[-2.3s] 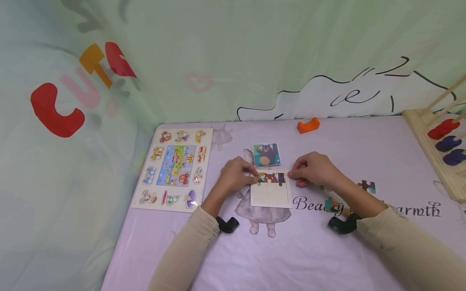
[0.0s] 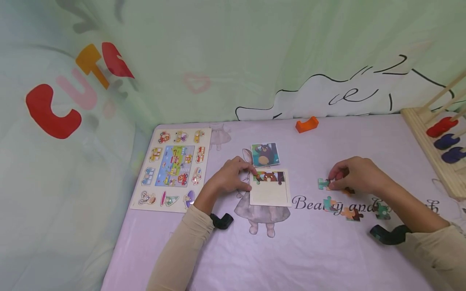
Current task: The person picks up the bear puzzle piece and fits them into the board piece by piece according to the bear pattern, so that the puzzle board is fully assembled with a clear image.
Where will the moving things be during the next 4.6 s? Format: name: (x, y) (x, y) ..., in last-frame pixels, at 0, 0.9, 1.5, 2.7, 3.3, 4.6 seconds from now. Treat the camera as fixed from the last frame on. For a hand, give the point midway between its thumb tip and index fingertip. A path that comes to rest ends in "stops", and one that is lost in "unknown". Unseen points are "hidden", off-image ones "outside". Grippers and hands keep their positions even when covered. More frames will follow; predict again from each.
teal and brown puzzle piece: (325, 184) (323, 184) (315, 182) (272, 184) (263, 185) (260, 185)
right hand: (338, 184) (338, 181) (328, 180) (287, 181) (278, 182) (275, 182)

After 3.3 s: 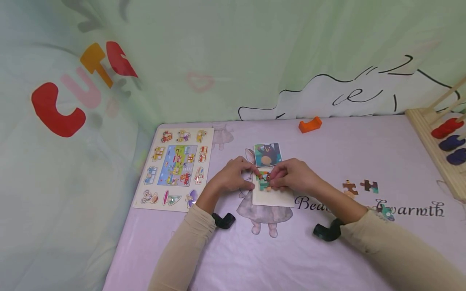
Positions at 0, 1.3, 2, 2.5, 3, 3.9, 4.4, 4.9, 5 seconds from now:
right hand: (281, 182) (277, 182) (279, 180) (278, 180) (278, 181) (279, 182) (278, 182) (285, 179) (289, 176)

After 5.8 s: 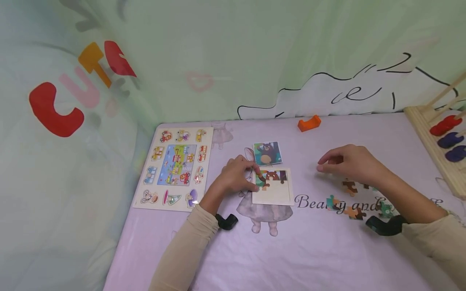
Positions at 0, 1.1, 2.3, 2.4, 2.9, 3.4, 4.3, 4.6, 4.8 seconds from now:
brown and tan bear puzzle piece: (349, 187) (350, 187) (350, 187) (350, 187) (350, 187) (349, 185) (324, 181) (311, 181) (305, 180)
right hand: (328, 168) (359, 182) (357, 183) (357, 183) (358, 182) (360, 181) (334, 175) (320, 174) (313, 173)

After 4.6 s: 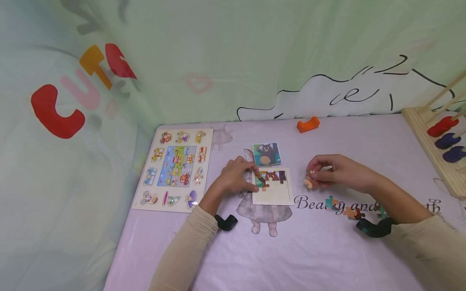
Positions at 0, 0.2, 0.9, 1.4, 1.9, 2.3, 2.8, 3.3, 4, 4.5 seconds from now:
brown and tan bear puzzle piece: (309, 181) (304, 180) (285, 182) (276, 185) (273, 185) stops
right hand: (319, 175) (312, 174) (296, 176) (289, 180) (285, 181) (285, 181) (284, 182) (284, 181) (286, 182) (288, 185)

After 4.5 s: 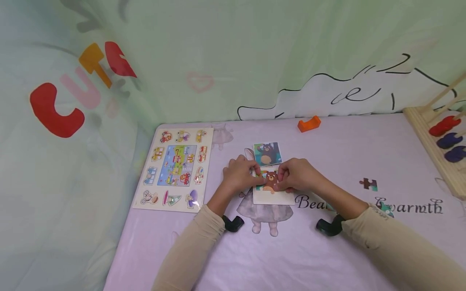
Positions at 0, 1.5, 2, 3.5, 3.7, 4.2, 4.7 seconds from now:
right hand: (288, 185) (288, 183) (288, 182) (297, 177) (306, 173) (335, 167) (364, 171)

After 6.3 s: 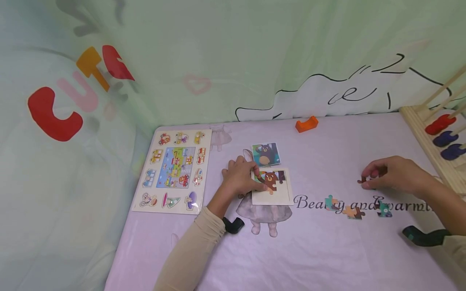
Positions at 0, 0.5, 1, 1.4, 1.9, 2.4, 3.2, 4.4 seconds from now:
dark brown and green puzzle piece: (366, 183) (366, 183) (365, 184) (358, 181) (343, 178) (326, 179) (306, 184) (283, 185)
right hand: (370, 182) (370, 181) (369, 179) (361, 174) (348, 172) (337, 174) (317, 179) (296, 181)

